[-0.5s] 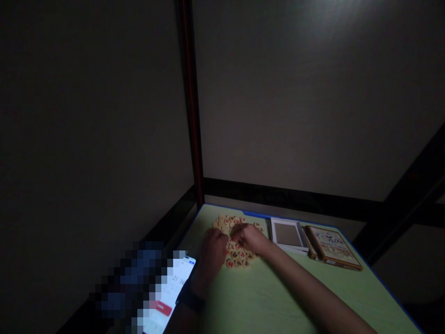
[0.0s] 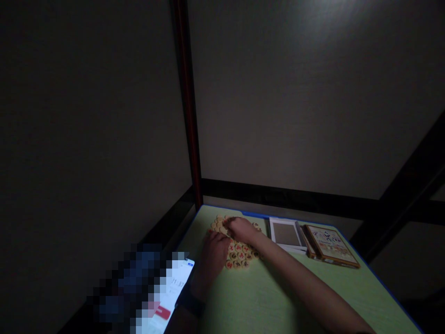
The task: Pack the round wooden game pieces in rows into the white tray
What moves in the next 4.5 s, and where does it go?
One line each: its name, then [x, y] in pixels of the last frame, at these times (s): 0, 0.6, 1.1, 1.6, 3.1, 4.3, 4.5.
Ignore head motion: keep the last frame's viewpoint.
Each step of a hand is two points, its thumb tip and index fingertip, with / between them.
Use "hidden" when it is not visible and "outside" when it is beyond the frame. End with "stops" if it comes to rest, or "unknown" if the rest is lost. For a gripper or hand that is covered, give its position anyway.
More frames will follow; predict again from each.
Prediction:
round wooden chess piece: [226, 223] [228, 228] [230, 233] hidden hidden hidden hidden
left hand: [226, 243]/[231, 245] [214, 235]/[217, 239] [216, 235]/[218, 240] [212, 235]/[215, 239] [203, 238]/[209, 233] [213, 235]/[213, 236] [210, 237]/[212, 237]
right hand: [230, 232]/[226, 232] [232, 231]/[227, 233] [236, 236]/[231, 241] [232, 231]/[225, 232] [227, 230]/[224, 233] [225, 229]/[221, 232] unknown

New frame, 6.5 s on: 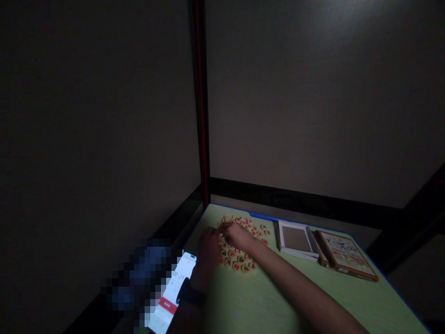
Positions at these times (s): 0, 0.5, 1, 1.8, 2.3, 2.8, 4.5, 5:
right hand: [228, 235]/[219, 237] [237, 224]/[232, 228] [232, 225]/[227, 226] [234, 225]/[226, 219] [239, 230]/[232, 233] [243, 228]/[240, 230] [252, 227]/[245, 231] [261, 220]/[254, 223]

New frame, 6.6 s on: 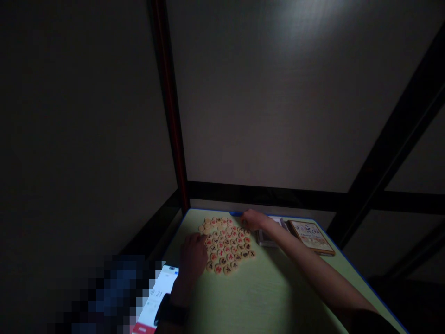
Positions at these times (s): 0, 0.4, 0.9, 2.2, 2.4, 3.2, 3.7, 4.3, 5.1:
round wooden chess piece: hidden hidden hidden hidden [230, 217] [232, 217] [233, 217] [228, 216] [242, 219]
right hand: [249, 226]/[241, 227] [243, 223]/[240, 227] [232, 229]/[228, 232] [235, 231]/[232, 234] [234, 219]/[229, 222] unknown

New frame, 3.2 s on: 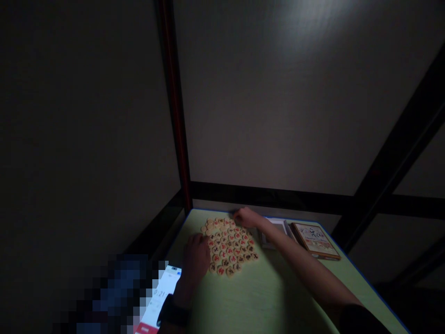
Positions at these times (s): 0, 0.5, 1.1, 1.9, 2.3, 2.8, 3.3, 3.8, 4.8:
round wooden chess piece: [235, 217] [236, 217] [231, 217] [245, 220] [236, 220] [239, 222] hidden hidden hidden

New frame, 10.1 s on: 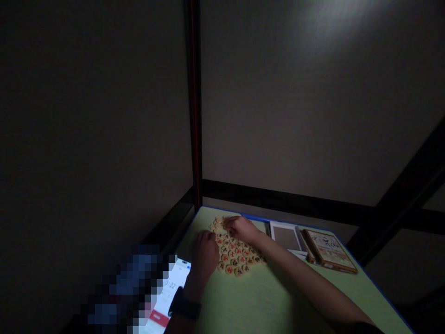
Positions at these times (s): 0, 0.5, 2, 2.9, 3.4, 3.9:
left hand: [212, 242]/[215, 238] [211, 242]/[214, 240] [207, 243]/[210, 240] [208, 244]/[210, 239] [208, 244]/[211, 239] [211, 227]/[211, 228]
right hand: [230, 230]/[226, 233] [218, 228]/[217, 228] [212, 231]/[212, 231] [220, 229]/[214, 229] [223, 231]/[218, 234] [241, 221]/[238, 228]

